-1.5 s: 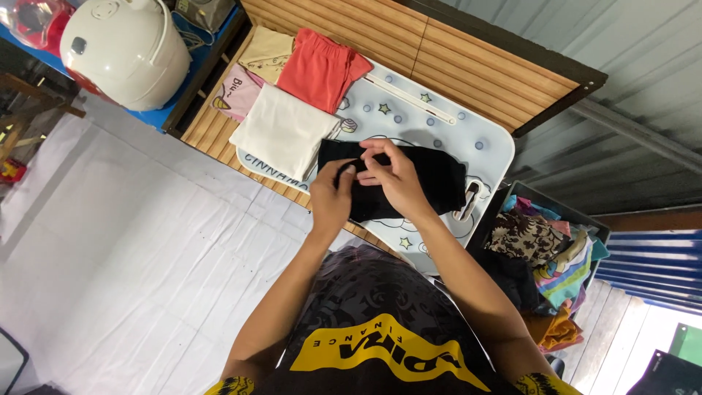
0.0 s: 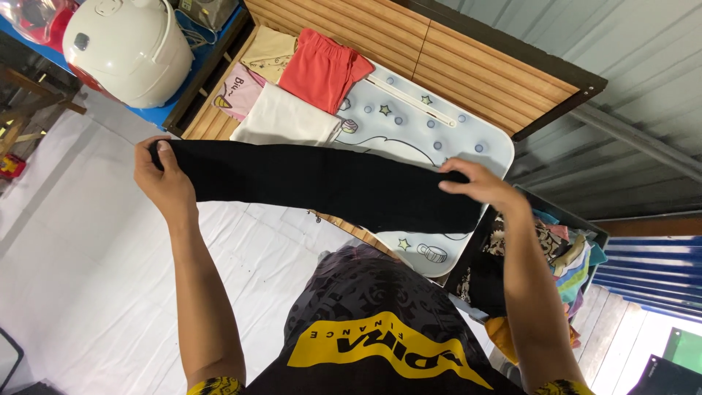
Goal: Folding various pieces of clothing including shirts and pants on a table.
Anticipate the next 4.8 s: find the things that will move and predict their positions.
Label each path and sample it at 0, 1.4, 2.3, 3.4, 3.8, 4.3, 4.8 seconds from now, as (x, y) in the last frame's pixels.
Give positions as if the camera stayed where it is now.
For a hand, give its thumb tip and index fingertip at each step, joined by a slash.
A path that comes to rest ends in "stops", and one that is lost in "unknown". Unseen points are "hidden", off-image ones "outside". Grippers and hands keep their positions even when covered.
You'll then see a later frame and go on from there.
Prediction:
black leggings: (324, 181) (332, 174) (351, 177) (342, 183) stops
left hand: (161, 143)/(167, 142) (155, 141)/(164, 143) (213, 165)/(217, 168) (197, 187)/(204, 191) (198, 188)/(204, 191) (197, 195)/(204, 198) (192, 195)/(201, 199)
right hand: (441, 190)/(439, 176) (505, 166)/(501, 155) (447, 126)/(444, 122) (386, 203)/(392, 190) (394, 207)/(393, 201) (396, 211)/(398, 208) (380, 178)/(382, 150)

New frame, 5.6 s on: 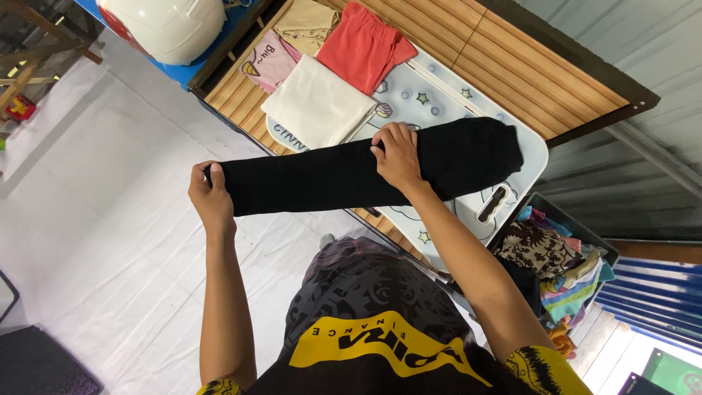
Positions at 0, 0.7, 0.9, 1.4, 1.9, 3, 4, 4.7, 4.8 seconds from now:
black leggings: (362, 174) (362, 172) (362, 172) (361, 174) (440, 152) (461, 133) (455, 108) (432, 149) (431, 156)
left hand: (215, 163)/(223, 167) (218, 163)/(224, 166) (218, 163)/(225, 166) (212, 149)/(216, 138) (424, 68)/(432, 65) (447, 70)/(444, 83) (403, 149)/(419, 143) (381, 196)/(383, 192) (380, 198)/(383, 195)
right hand: (372, 149)/(375, 141) (377, 141)/(376, 139) (372, 144)/(370, 125) (362, 176)/(363, 147) (359, 202)/(376, 164) (541, 88)/(509, 89) (465, 170)/(458, 155) (432, 216)/(426, 213) (432, 220)/(426, 221)

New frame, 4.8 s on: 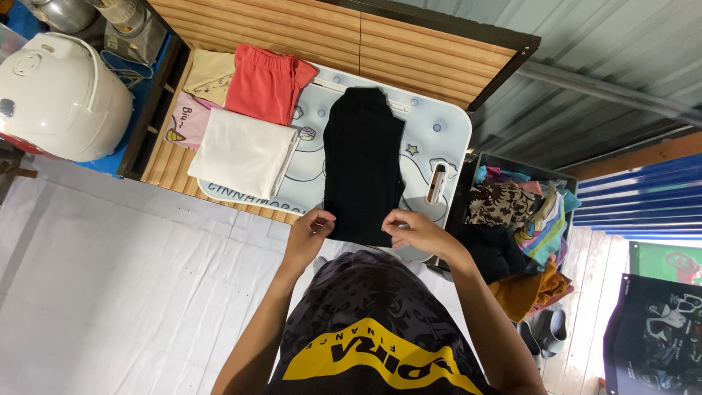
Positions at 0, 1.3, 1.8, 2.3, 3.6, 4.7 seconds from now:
left hand: (331, 223)/(334, 220) (340, 213)/(330, 200) (343, 214)/(334, 205) (343, 220)/(334, 213) (341, 229)/(338, 214) (334, 230)/(341, 215)
right hand: (387, 226)/(383, 228) (388, 126)/(388, 115) (397, 118)/(372, 114) (388, 112)/(365, 98) (348, 176)/(344, 151) (379, 229)/(369, 203)

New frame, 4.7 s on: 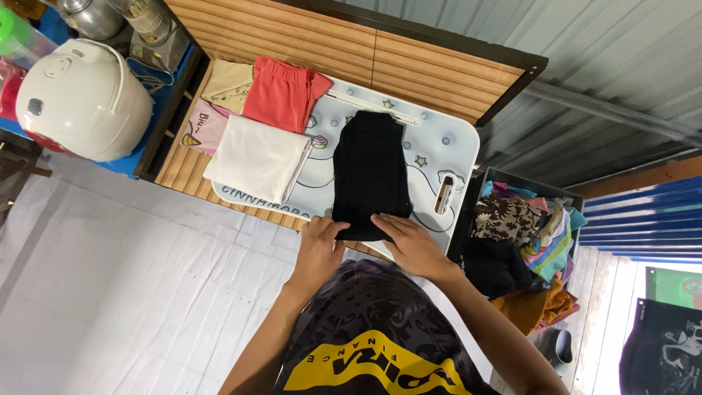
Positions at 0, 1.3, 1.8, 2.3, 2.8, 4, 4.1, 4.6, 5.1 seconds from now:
black leggings: (371, 177) (370, 175) (368, 170) (371, 170) (367, 175) (364, 166) (364, 167) (355, 157) (347, 158)
left hand: (339, 242)/(347, 227) (354, 168)/(358, 151) (344, 165)/(349, 138) (353, 162)/(348, 135) (391, 165)/(385, 136) (393, 190)/(395, 149) (395, 186)/(390, 145) (385, 200)/(382, 161) (376, 208)/(360, 167)
right hand: (384, 242)/(375, 216) (388, 188)/(392, 149) (394, 184)/(396, 143) (387, 181)/(394, 142) (390, 185)/(401, 156) (398, 187)/(399, 173) (398, 187)/(399, 172) (380, 183)/(381, 161) (386, 179)/(383, 153)

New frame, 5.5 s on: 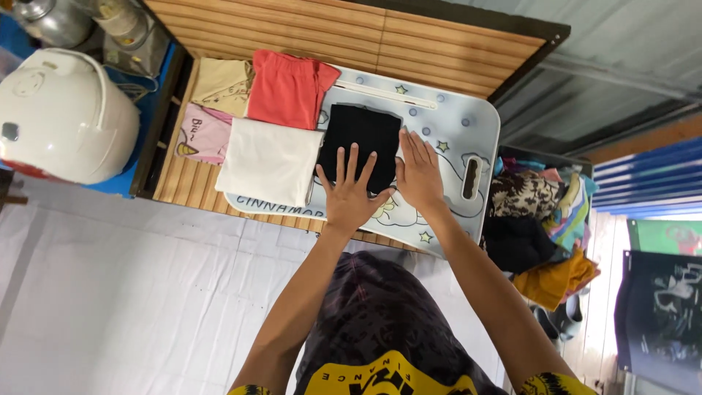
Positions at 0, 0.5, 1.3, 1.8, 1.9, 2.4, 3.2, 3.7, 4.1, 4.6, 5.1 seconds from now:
black leggings: (360, 147) (366, 141) (396, 133) stops
small black pants: (516, 242) (516, 242) (516, 242) (517, 241) (516, 240) (528, 261) (486, 317) outside outside outside outside
left hand: (393, 193)/(373, 154) (398, 189)/(384, 152) (452, 214)/(446, 180) (552, 254)/(551, 231) (546, 262)/(544, 242) (530, 279)/(523, 259) (463, 342)/(465, 330) outside outside outside outside
right hand: (398, 160)/(403, 132) (427, 201)/(433, 176) (483, 243)/(486, 218) (544, 249)/(556, 241) (543, 249)/(549, 241) (576, 260)/(553, 251) (547, 349)/(526, 297) outside outside outside outside

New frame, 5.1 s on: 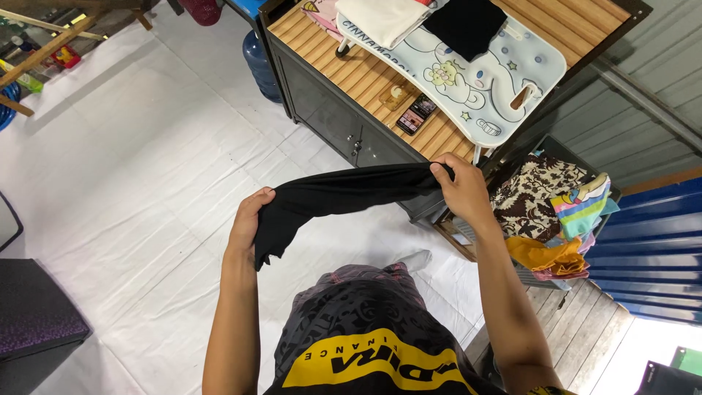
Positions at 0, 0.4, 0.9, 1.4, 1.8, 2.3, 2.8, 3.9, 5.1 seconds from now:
small black pants: (349, 191) (353, 199) (364, 197) (364, 194) (358, 188) (352, 186) (364, 177) (373, 189) (372, 203)
left hand: (273, 191)/(276, 198) (287, 202)/(290, 205) (274, 202)/(279, 202) (298, 207)/(295, 208) (268, 180)/(268, 183) (262, 176)/(263, 180) (277, 177)/(273, 175) (361, 187)/(354, 182) (345, 202)/(349, 190)
right hand: (430, 164)/(433, 164) (427, 159)/(426, 166) (439, 153)/(439, 156) (426, 150)/(424, 156) (415, 187)/(416, 167) (417, 171)/(414, 168) (423, 146)/(416, 145) (412, 185)/(401, 155) (398, 182)/(391, 149)

